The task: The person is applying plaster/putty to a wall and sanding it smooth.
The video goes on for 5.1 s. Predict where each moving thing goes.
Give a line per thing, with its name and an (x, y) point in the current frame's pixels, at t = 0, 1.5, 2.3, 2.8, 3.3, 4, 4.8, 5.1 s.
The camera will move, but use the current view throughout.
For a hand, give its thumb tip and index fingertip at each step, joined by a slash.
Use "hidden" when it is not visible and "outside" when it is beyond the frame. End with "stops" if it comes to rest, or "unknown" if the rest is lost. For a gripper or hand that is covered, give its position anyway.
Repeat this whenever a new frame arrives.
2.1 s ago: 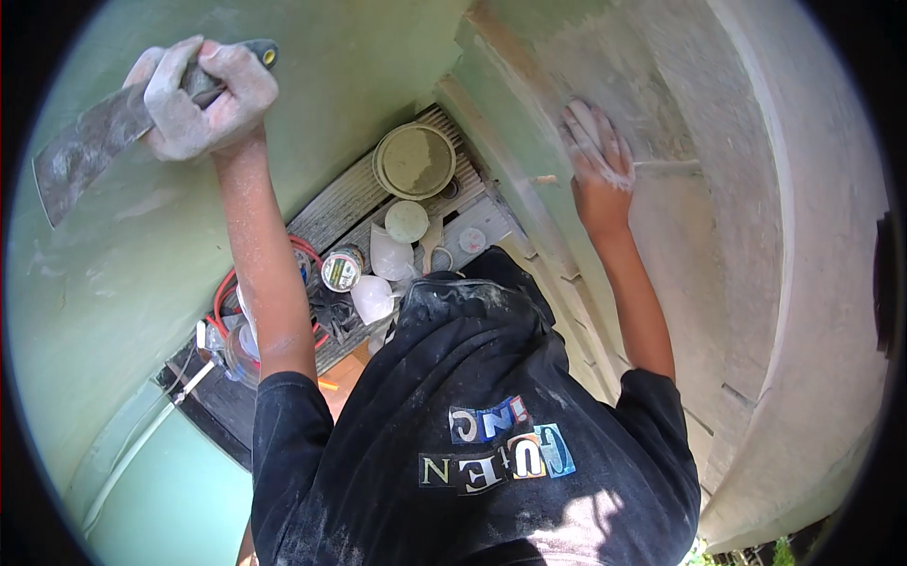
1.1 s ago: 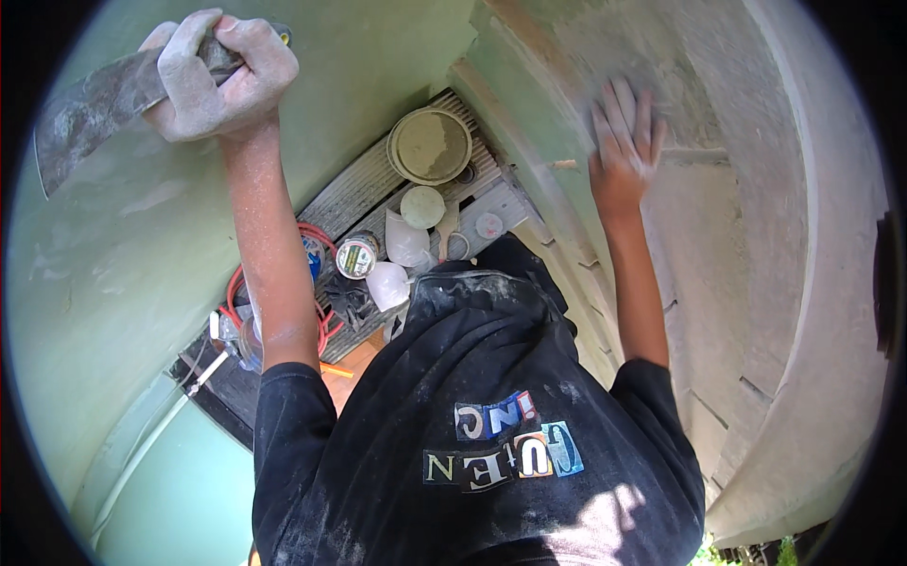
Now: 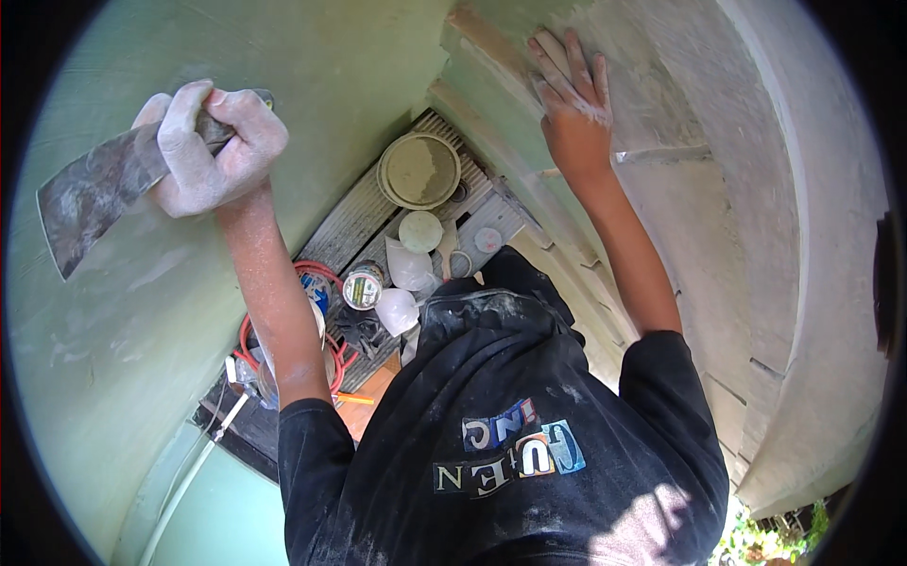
metal putty knife: (142, 158) (542, 247) (608, 267) (673, 291) (666, 308) stops
folded sandpaper: (561, 62) (544, 217) (527, 279) (595, 242) (646, 164) (686, 217) (678, 214) (659, 158)
left hand: (200, 97)/(205, 81) (532, 212)/(550, 210) (523, 281)/(528, 259) (600, 240)/(577, 197) (665, 181)/(627, 133) (683, 220)/(678, 181) (679, 219)/(676, 184) (671, 183)/(660, 142)
right hand: (561, 108)/(544, 93) (587, 249)/(594, 211) (604, 300)/(611, 283) (661, 310)/(674, 305) (662, 316)/(674, 310) stops

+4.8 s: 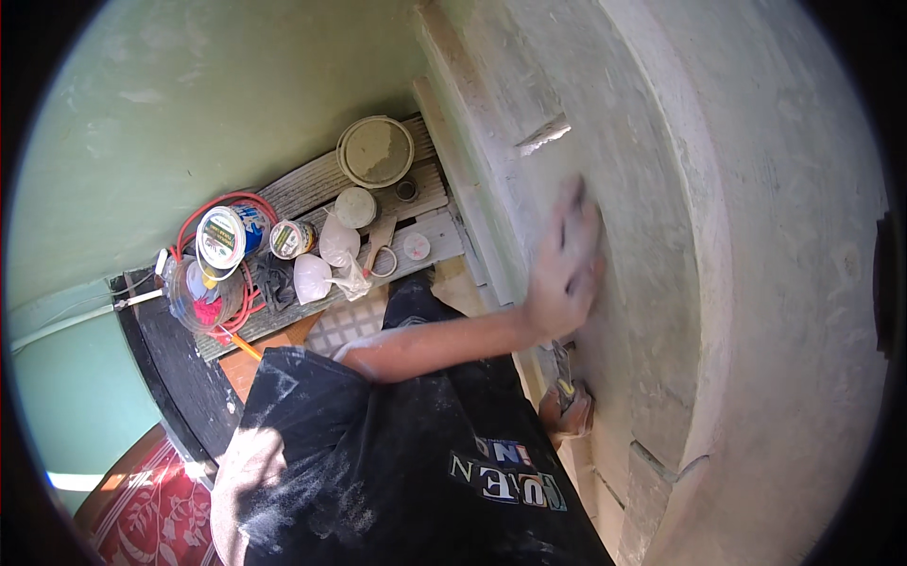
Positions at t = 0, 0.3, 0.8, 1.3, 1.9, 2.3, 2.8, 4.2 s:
folded sandpaper: (578, 226) (561, 148) (574, 192) (570, 204) (551, 158) (557, 175) (554, 191) (545, 173)
left hand: (582, 237)/(578, 184) (574, 185)/(563, 128) (581, 219)/(580, 165) (575, 220)/(573, 171) (561, 176)/(555, 129) (561, 195)/(564, 150) (560, 203)/(563, 160) (553, 183)/(553, 146)

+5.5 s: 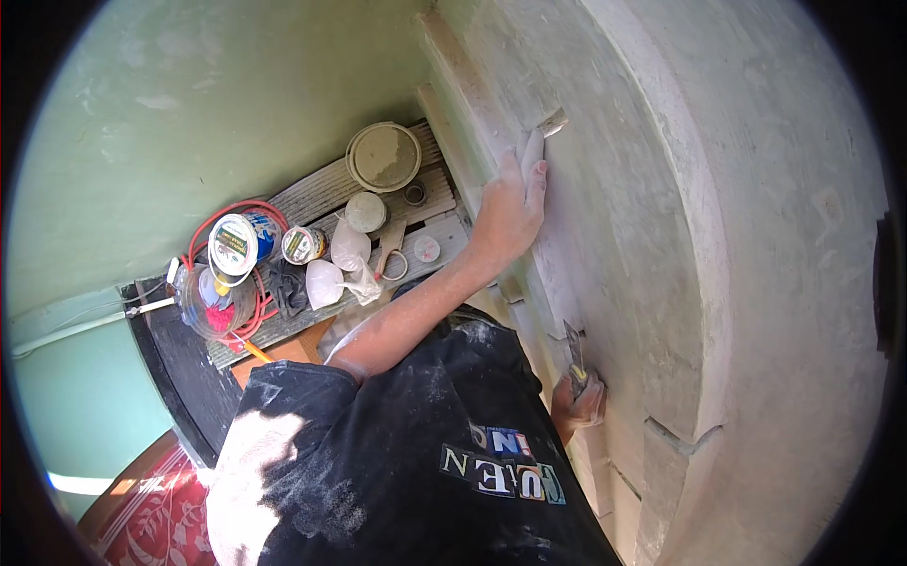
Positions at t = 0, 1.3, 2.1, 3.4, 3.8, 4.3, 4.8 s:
metal putty knife: (575, 361) (577, 361) (567, 286) (599, 338) (613, 389) (592, 392) (591, 391)
folded sandpaper: (531, 163) (541, 182) (521, 243) (501, 181) (547, 137) (559, 197) (537, 119)
left hand: (538, 166)/(516, 155) (548, 195)/(522, 168) (517, 249)/(511, 230) (500, 155)/(504, 151) (568, 150)/(525, 93) (567, 206)/(538, 146) (537, 136)/(517, 96)
right hand: (571, 369)/(585, 372) (572, 368)/(588, 370) (527, 291)/(555, 283) (569, 335)/(577, 345) (596, 379)/(602, 385) (601, 383)/(598, 392) (604, 389)/(596, 396)

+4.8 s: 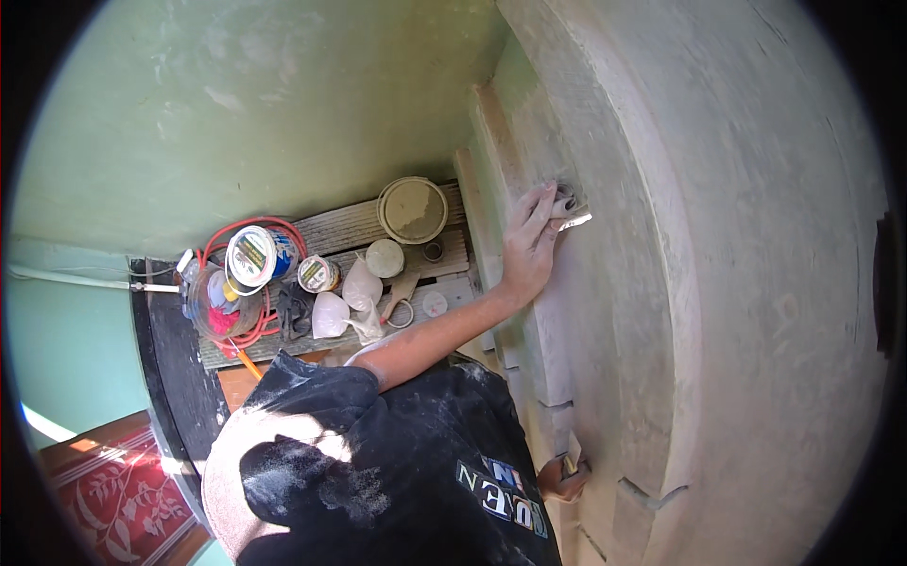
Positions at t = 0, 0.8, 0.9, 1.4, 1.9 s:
folded sandpaper: (560, 207) (536, 111) (559, 194) (554, 162) (561, 182)
left hand: (557, 222)/(546, 183) (545, 133)/(523, 100) (556, 199)/(546, 157) (547, 182)/(538, 137) (557, 193)/(548, 151)

